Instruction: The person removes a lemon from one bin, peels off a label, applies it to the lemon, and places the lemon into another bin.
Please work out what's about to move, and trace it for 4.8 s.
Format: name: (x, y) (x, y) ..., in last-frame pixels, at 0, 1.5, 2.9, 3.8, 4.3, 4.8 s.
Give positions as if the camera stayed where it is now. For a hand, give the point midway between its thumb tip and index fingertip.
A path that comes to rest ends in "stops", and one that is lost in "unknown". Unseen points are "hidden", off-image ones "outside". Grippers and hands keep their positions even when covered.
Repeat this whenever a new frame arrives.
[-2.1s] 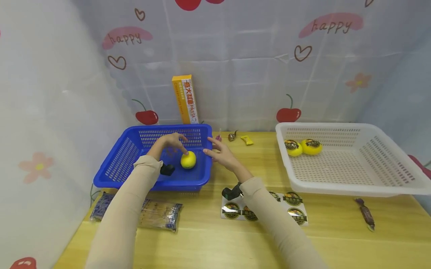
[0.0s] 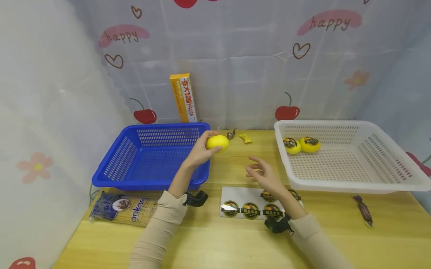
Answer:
yellow lemon: (218, 143) (247, 166) (239, 155) stops
round black and gold label: (269, 196) (269, 196) (263, 195) (262, 195) (262, 196) (245, 165)
left hand: (221, 141) (251, 164) (261, 194) (262, 194) (259, 191) (241, 165)
right hand: (249, 163) (273, 195) (270, 193) (271, 194) (275, 196) (267, 176)

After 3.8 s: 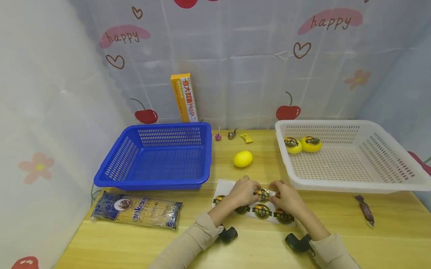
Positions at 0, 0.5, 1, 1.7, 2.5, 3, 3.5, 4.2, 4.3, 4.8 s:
yellow lemon: (243, 158) (243, 158) (243, 158) (237, 152) (242, 151) (246, 151) (248, 153) (248, 155) (247, 156) (245, 151)
round black and gold label: (263, 194) (262, 195) (245, 165) (235, 149) (240, 147) (245, 146) (248, 150) (247, 155) (248, 156) (246, 149)
left hand: (263, 194) (260, 190) (241, 165) (231, 150) (236, 147) (240, 145) (242, 147) (243, 150) (243, 148) (239, 149)
right hand: (272, 194) (276, 196) (268, 175) (250, 143) (245, 143) (252, 138) (252, 139) (251, 142) stops

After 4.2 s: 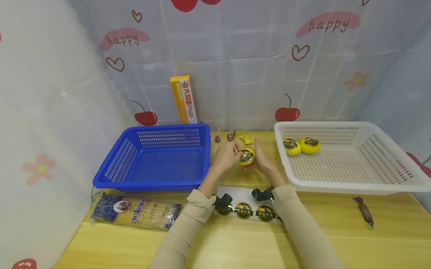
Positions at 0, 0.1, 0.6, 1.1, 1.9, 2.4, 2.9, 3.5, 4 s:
yellow lemon: (246, 157) (246, 157) (244, 153) (244, 151) (243, 152) (244, 153) (243, 155) (252, 148) (286, 131)
round black and gold label: (246, 156) (247, 157) (245, 150) (243, 150) (246, 150) (244, 153) (244, 154) (255, 147) (289, 129)
left hand: (243, 151) (243, 149) (238, 150) (237, 150) (236, 155) (236, 157) (236, 157) (242, 151) (277, 147)
right hand: (250, 143) (249, 144) (247, 142) (246, 141) (241, 146) (243, 146) (247, 144) (258, 138) (288, 121)

